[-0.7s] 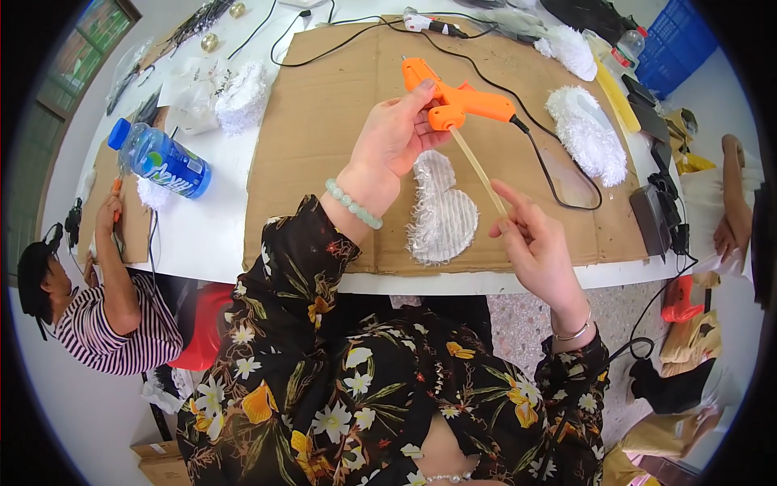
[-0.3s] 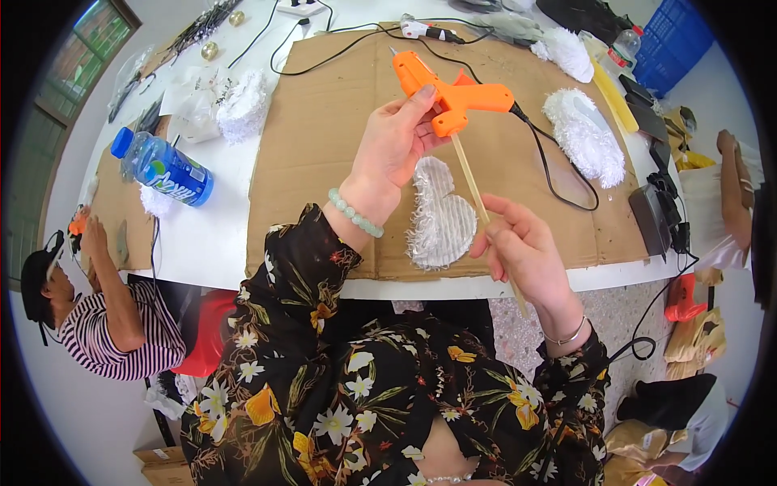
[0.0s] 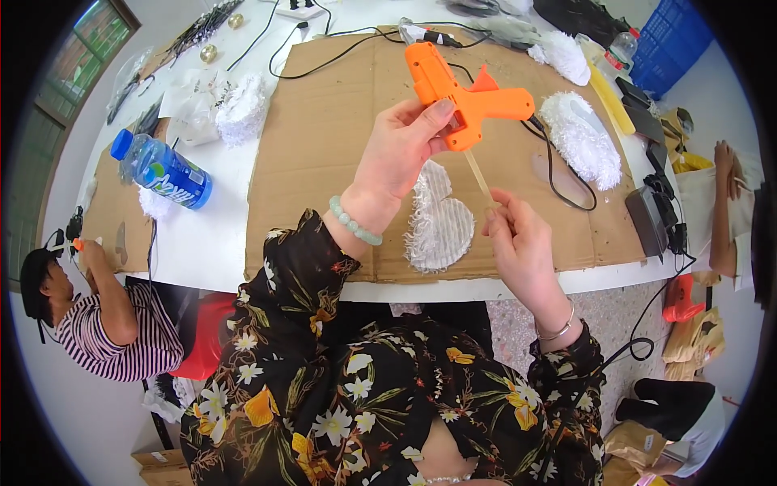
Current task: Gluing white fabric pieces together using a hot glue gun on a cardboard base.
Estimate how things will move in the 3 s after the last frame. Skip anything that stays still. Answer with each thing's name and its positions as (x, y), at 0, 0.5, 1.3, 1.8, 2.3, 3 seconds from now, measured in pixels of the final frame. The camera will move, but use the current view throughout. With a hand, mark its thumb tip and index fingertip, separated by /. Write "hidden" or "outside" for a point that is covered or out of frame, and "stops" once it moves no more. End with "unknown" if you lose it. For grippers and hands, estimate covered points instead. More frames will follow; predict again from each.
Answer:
orange hot glue gun: (459, 101) (465, 105) (486, 123) (485, 127) (511, 101) (525, 184)
long translucent glue stick: (489, 203) (487, 204) (512, 250) (512, 253) (526, 236) (640, 236)
left hand: (441, 101)/(455, 100) (445, 108)/(460, 105) (470, 128)/(485, 125) (469, 128)/(482, 129) (520, 108)/(517, 128) (417, 247)/(435, 212)
right hand: (494, 211)/(493, 190) (492, 211)/(488, 196) (492, 179)/(482, 185) (500, 184)/(501, 172) (528, 134)/(528, 101) (518, 224)/(508, 193)

